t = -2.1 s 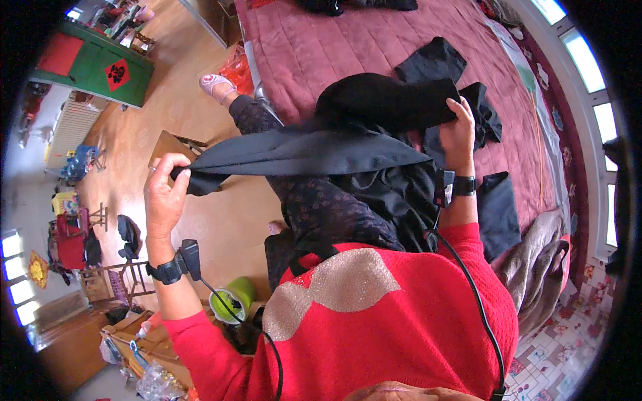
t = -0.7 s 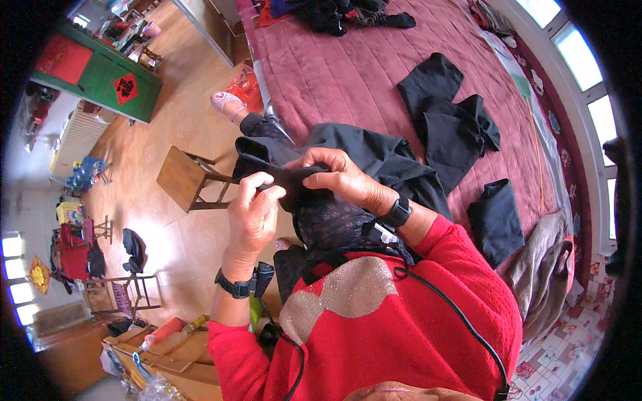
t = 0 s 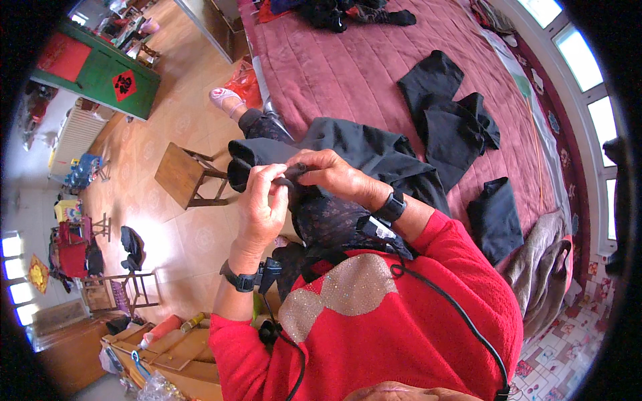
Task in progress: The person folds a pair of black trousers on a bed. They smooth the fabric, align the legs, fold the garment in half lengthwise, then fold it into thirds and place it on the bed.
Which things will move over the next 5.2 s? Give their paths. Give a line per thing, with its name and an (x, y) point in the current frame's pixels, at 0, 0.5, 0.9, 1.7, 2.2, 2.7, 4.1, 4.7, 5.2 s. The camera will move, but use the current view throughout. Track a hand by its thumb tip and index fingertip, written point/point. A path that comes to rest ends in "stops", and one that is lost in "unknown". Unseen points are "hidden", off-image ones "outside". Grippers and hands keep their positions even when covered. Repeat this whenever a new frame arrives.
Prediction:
black trousers with elastic waistband: (361, 148) (367, 150) (331, 171) (323, 200) (311, 203) (319, 202) (398, 161) (397, 142) (392, 159)
left hand: (282, 186)/(284, 165) (280, 183)/(286, 150) (209, 168)/(204, 154) (106, 193)/(104, 186) (115, 200)/(108, 202) (115, 206)/(113, 202) (124, 141)/(121, 133) (172, 189)/(172, 177) (191, 218)/(188, 210)
right hand: (299, 183)/(283, 171) (295, 183)/(278, 169) (330, 147)/(331, 133) (387, 219)/(387, 201) (394, 239)/(385, 224) (411, 233)/(407, 215) (486, 168)/(482, 150) (464, 176)/(461, 162) (447, 198)/(446, 182)

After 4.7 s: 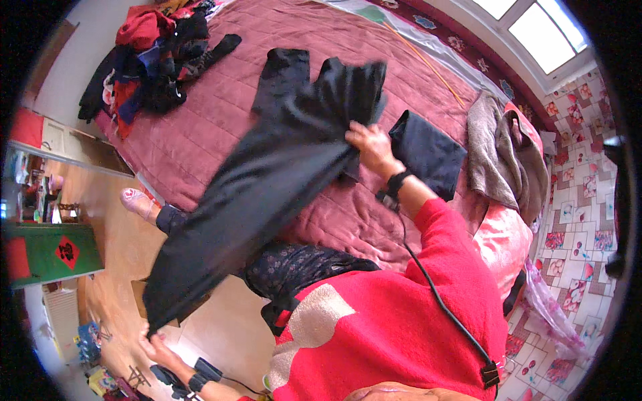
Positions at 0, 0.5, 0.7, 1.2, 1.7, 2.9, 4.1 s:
black trousers with elastic waistband: (271, 175) (283, 187) (288, 184) (267, 203) (259, 206) (245, 219) (246, 226)
left hand: (148, 331)/(142, 322) (178, 340)/(172, 335) (175, 341)/(168, 335) (184, 341)/(176, 337) (176, 342)/(170, 340) (226, 300)/(225, 292) (187, 307)/(178, 299)
right hand: (361, 146)/(349, 136) (362, 174)/(352, 161) (345, 159)/(348, 142) (324, 220)/(317, 206) (289, 232)/(283, 227) (211, 279)/(214, 278) (233, 332)/(211, 314)

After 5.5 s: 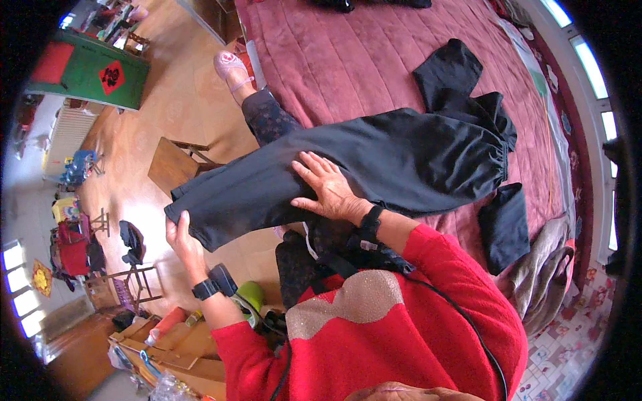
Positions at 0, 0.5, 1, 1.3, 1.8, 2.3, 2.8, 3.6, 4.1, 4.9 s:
black trousers with elastic waistband: (356, 160) (363, 156) (349, 162) (376, 166) (383, 170) (380, 170) (386, 173) (378, 173) (376, 171) (359, 166)
left hand: (183, 212)/(180, 202) (187, 243)/(182, 235) (213, 215)/(209, 205) (253, 230)/(247, 221) (269, 234)/(266, 223) (233, 226)/(233, 221) (273, 235)/(267, 229) (266, 235)/(258, 227) (273, 242)/(251, 234) (150, 197)/(150, 190)
right hand: (297, 196)/(298, 160) (313, 142)/(303, 127) (339, 130)/(340, 119) (279, 229)/(284, 217) (286, 242)/(285, 223) (308, 209)/(293, 211) (280, 246)/(281, 232) (276, 242)/(279, 235) (279, 264)/(265, 237) (378, 201)/(385, 180)

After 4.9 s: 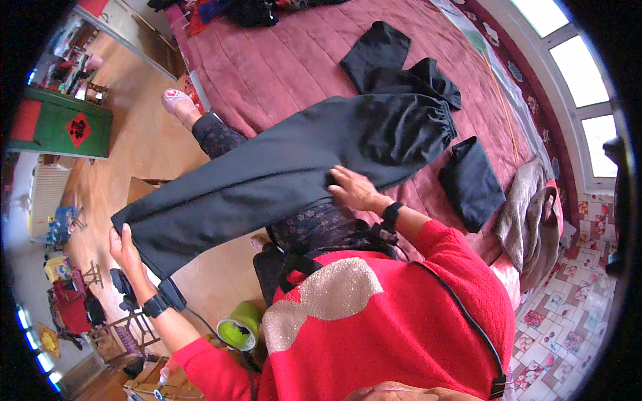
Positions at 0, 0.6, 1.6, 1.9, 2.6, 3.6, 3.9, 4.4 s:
black trousers with elastic waistband: (306, 160) (298, 164) (318, 156) (345, 154) (362, 139) (370, 143) stops
left hand: (124, 223)/(124, 217) (120, 221)/(120, 212) (150, 220)/(148, 200) (207, 212)/(206, 182) (262, 186)/(262, 175) (293, 176)/(293, 169) (296, 175)/(297, 167) (323, 183)/(326, 172)
right hand: (329, 187)/(333, 167) (290, 249)/(267, 221) (225, 266)/(204, 211) (217, 237)/(205, 208) (433, 118)/(433, 116) (447, 130)/(460, 121) (413, 169)/(417, 166) (345, 198)/(353, 196)

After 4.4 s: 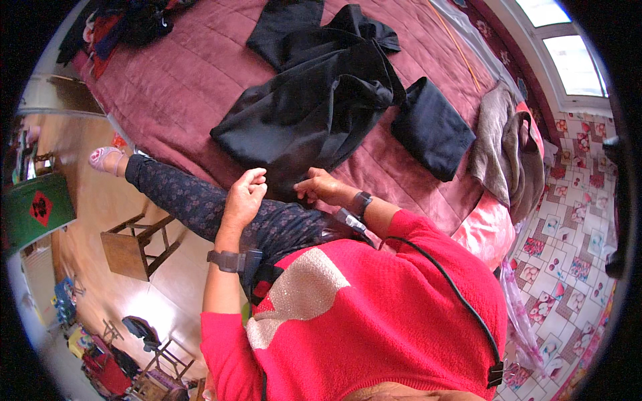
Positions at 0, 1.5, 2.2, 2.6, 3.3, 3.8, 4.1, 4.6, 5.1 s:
black trousers with elastic waistband: (303, 122) (299, 120) (304, 148) (295, 121) (248, 132) (186, 77) (124, 97) (157, 97) (112, 14)
left hand: (264, 184)/(264, 170) (272, 180)/(262, 157) (227, 172)/(245, 176) (219, 184)/(225, 163) (138, 196)/(147, 165) (27, 186)/(31, 159) unknown
right hand: (294, 186)/(303, 181) (282, 194)/(291, 187) (353, 168)/(317, 133) (396, 117)/(348, 88) (334, 65)/(316, 46) unknown

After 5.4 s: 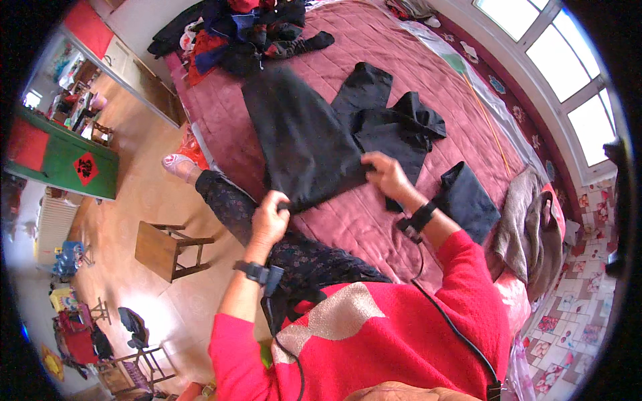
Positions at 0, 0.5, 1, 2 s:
black trousers with elastic waistband: (301, 140) (314, 165) stops
left hand: (286, 208)/(287, 197) (301, 234)/(302, 225) (311, 247)/(314, 243) (265, 224)/(262, 217)
right hand: (366, 175)/(360, 159) (364, 203)/(367, 191) (378, 197)/(383, 188) (283, 151)/(281, 129)

